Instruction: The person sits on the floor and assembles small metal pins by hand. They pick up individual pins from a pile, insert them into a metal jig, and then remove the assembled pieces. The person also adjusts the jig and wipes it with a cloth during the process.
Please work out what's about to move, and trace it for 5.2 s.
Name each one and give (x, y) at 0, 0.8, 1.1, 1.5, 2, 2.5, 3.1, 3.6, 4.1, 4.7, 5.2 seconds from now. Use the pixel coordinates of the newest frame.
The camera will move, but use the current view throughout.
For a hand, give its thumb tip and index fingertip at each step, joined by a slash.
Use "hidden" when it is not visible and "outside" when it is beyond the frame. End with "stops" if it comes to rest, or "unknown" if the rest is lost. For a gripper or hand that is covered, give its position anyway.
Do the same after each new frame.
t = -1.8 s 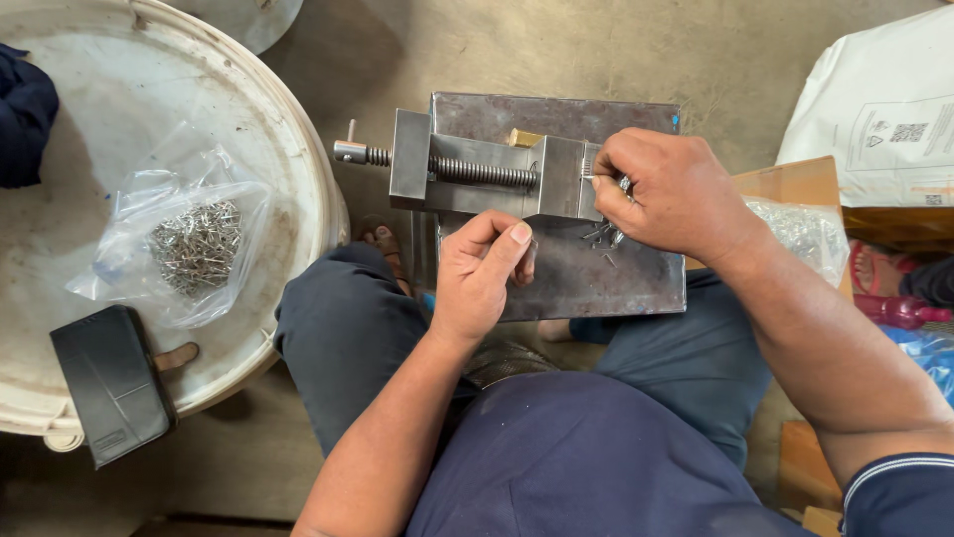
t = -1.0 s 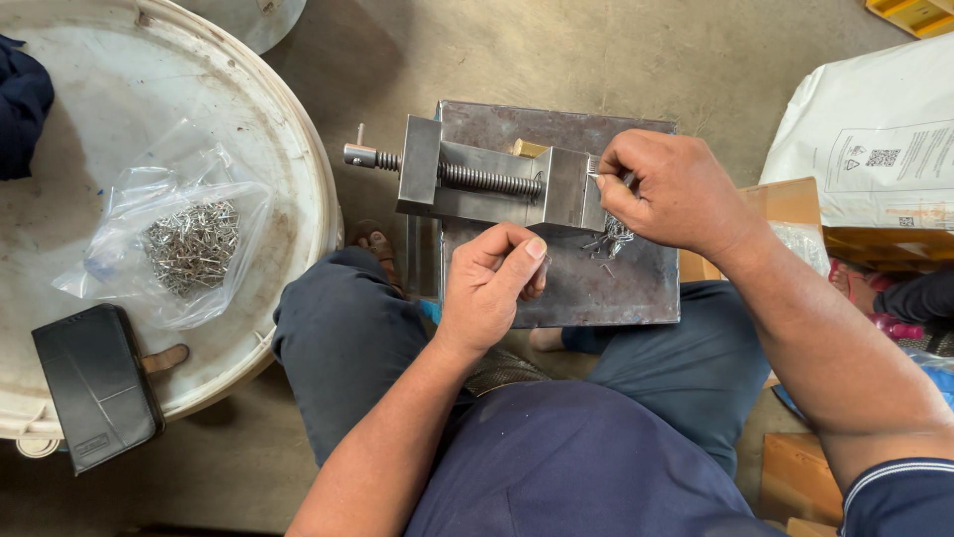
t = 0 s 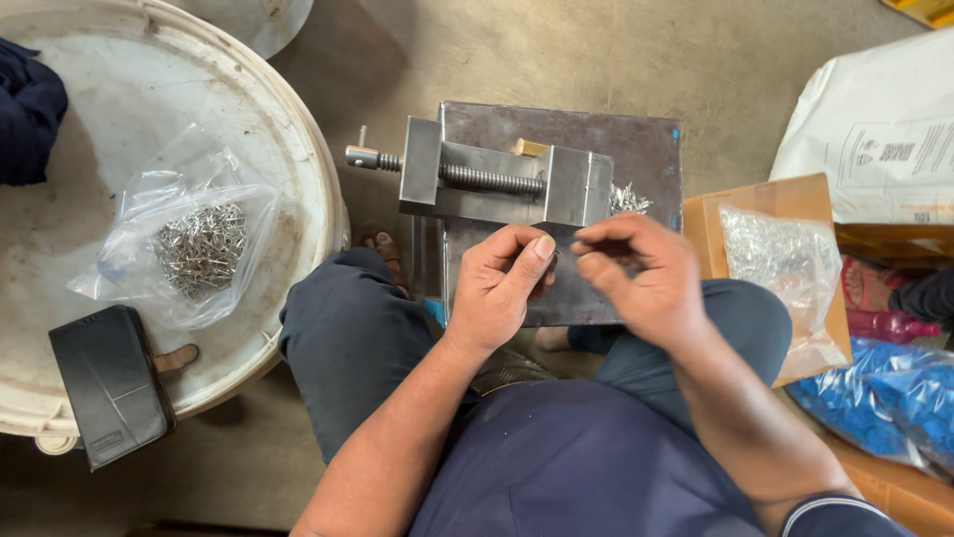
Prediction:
left hand: (543, 246)/(554, 256) (562, 249)/(560, 253) (560, 247)/(555, 254) (577, 277)/(567, 286) (585, 290)/(578, 290) (587, 293)/(577, 290) (595, 300)/(583, 292) (592, 296)/(584, 287) (594, 298)/(587, 288) (593, 296)/(590, 285) (594, 294)/(585, 272)
right hand: (583, 256)/(587, 236) (621, 176)/(627, 173) (604, 184)/(608, 177) (647, 206)/(649, 194) (620, 270)/(626, 263) (615, 269)/(615, 262) (608, 272)/(613, 268) (616, 279)/(619, 270) (597, 275)/(600, 264) (592, 271)/(598, 263) (600, 274)/(597, 274)

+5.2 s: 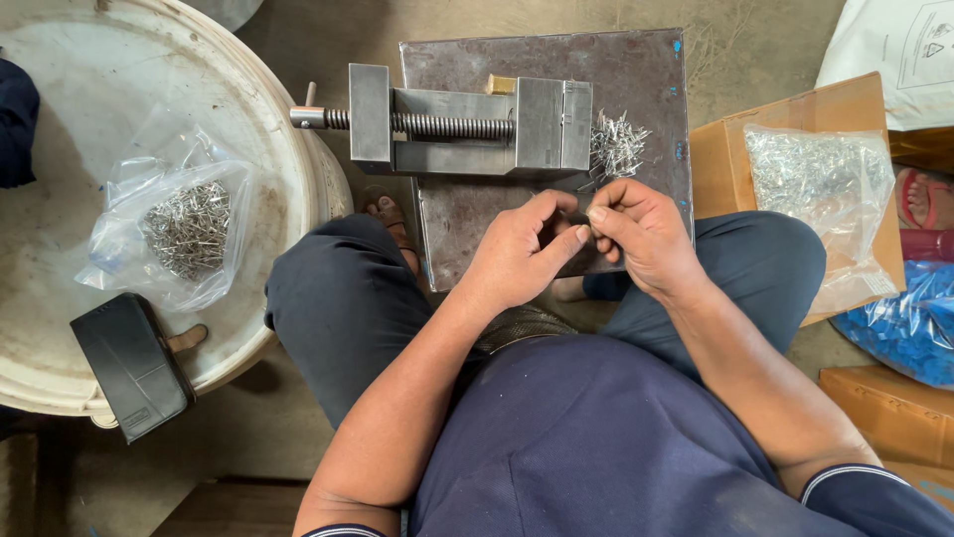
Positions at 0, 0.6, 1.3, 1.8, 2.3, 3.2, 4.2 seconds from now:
small metal pin: (587, 218) (584, 225) (583, 222) (584, 219) (586, 112) hidden hidden
left hand: (584, 235)/(575, 211) (581, 233)/(579, 226) (581, 235)/(567, 242) (582, 234)/(580, 221) (587, 236)/(580, 195) (573, 229)/(570, 193) (576, 228)/(576, 226)
right hand: (597, 211)/(594, 212) (600, 219)/(596, 221) (595, 220)/(595, 215) (593, 220)/(598, 213) (602, 112)/(609, 105) (606, 159)/(607, 147) (608, 211)/(602, 216)

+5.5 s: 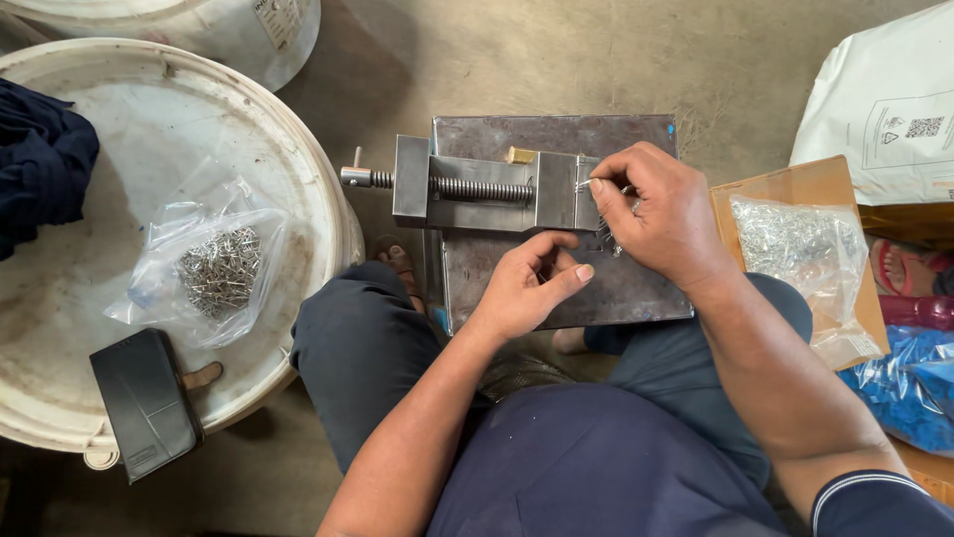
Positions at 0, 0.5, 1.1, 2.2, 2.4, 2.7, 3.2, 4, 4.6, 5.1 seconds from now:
small metal pin: hidden hidden hidden hidden (591, 265) (589, 267) (589, 186) hidden hidden hidden
left hand: (586, 273)/(580, 248) (590, 277)/(584, 250) (581, 273)/(573, 256) (593, 275)/(586, 272) (590, 275)/(589, 275) (583, 277)/(580, 272) (588, 278)/(576, 247) stops
right hand: (595, 181)/(601, 176) (592, 185)/(590, 173) (608, 267)/(611, 256) (596, 264)/(602, 262) (593, 262)/(601, 262) (595, 270)/(597, 264) (603, 184)/(609, 182) (599, 186)/(598, 173) (617, 249)/(625, 230) (604, 238)/(609, 232)

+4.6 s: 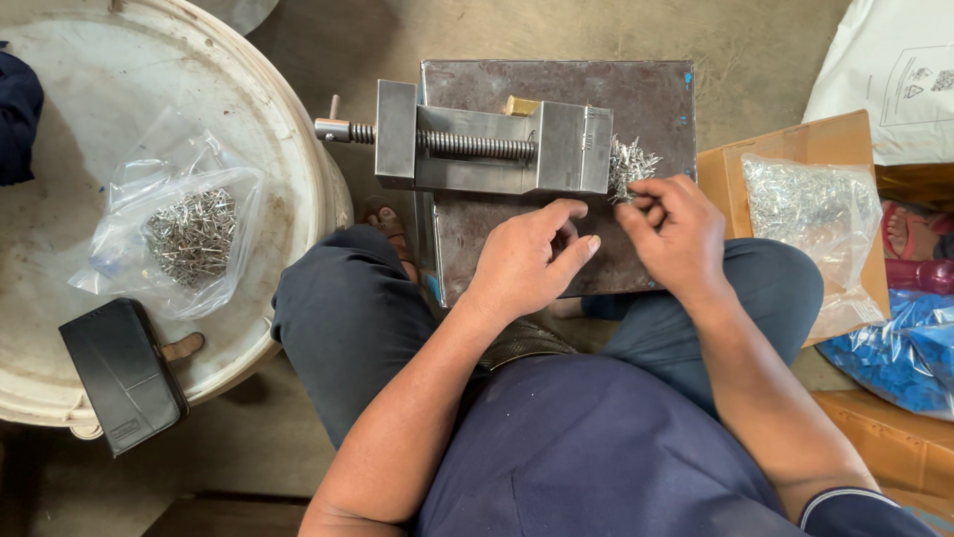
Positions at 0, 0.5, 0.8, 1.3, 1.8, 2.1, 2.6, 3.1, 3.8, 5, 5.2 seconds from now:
left hand: (592, 246)/(584, 211) (593, 245)/(583, 215) (594, 247)/(585, 219) (596, 249)/(586, 223) (597, 253)/(587, 224) (598, 254)/(588, 227) (598, 260)/(589, 233) (598, 254)/(590, 228) (595, 242)/(592, 225) (589, 274)/(581, 267) (586, 287)/(578, 279)
right hand: (624, 211)/(633, 190) (610, 199)/(615, 192) (611, 201)/(617, 194) (609, 199)/(619, 194) (609, 198)/(617, 191) (610, 197)/(619, 191) (609, 194)/(620, 188) (614, 200)/(622, 194) (617, 219)/(606, 224) (596, 261)/(594, 252) (588, 277)/(588, 266)

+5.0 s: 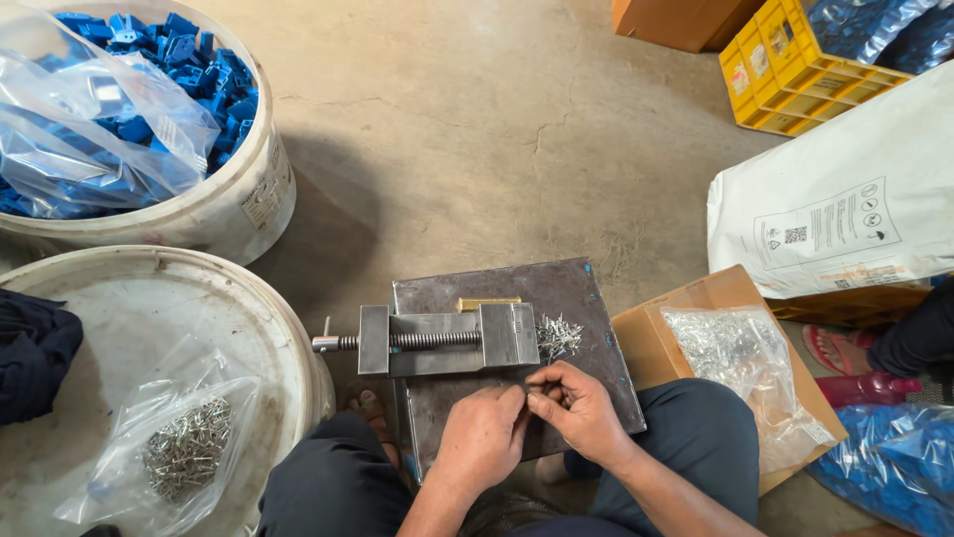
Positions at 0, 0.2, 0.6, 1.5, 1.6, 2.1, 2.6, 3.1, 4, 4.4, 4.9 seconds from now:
small metal pin: hidden hidden hidden (521, 378) (524, 382) (521, 392) (521, 388) (528, 361) (499, 303) stops
left hand: (527, 413)/(519, 408) (526, 426)/(518, 420) (517, 380)/(509, 383) (522, 391)/(511, 395) (521, 394)/(515, 399) (520, 401)/(515, 421) (520, 395)/(523, 412) (493, 364)/(502, 377) (487, 348)/(495, 360) stops
right hand: (534, 400)/(531, 392) (529, 416)/(527, 406) (541, 362)/(537, 353) (531, 383)/(531, 371) (530, 386)/(525, 370) (527, 394)/(524, 380) (530, 392)/(523, 377) (537, 356)/(535, 351) (507, 304)/(511, 298) stops

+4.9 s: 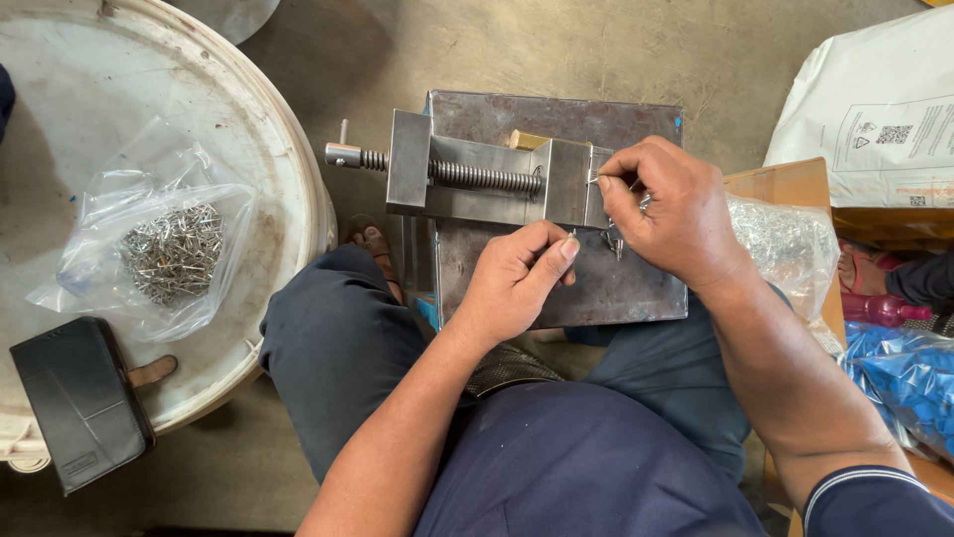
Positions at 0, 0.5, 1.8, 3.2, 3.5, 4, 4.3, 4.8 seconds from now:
small metal pin: (572, 233) (575, 234) (593, 235) (600, 261) (616, 243) (601, 177) hidden hidden
small metal pin: hidden hidden hidden hidden hidden (574, 242) (586, 244) (594, 265)
left hand: (571, 246)/(573, 259) (575, 248)/(575, 262) (592, 247)/(588, 262) (589, 267)/(588, 280) (579, 253)/(581, 266) (575, 250)/(575, 259) (583, 253)/(579, 251) (588, 273)/(583, 264)
right hand: (604, 182)/(610, 177) (607, 178)/(613, 172) (627, 186)/(631, 172) (611, 269)/(609, 251) (622, 244)/(627, 237) (608, 178)/(613, 170) (631, 182)/(630, 173) (604, 264)/(602, 254)

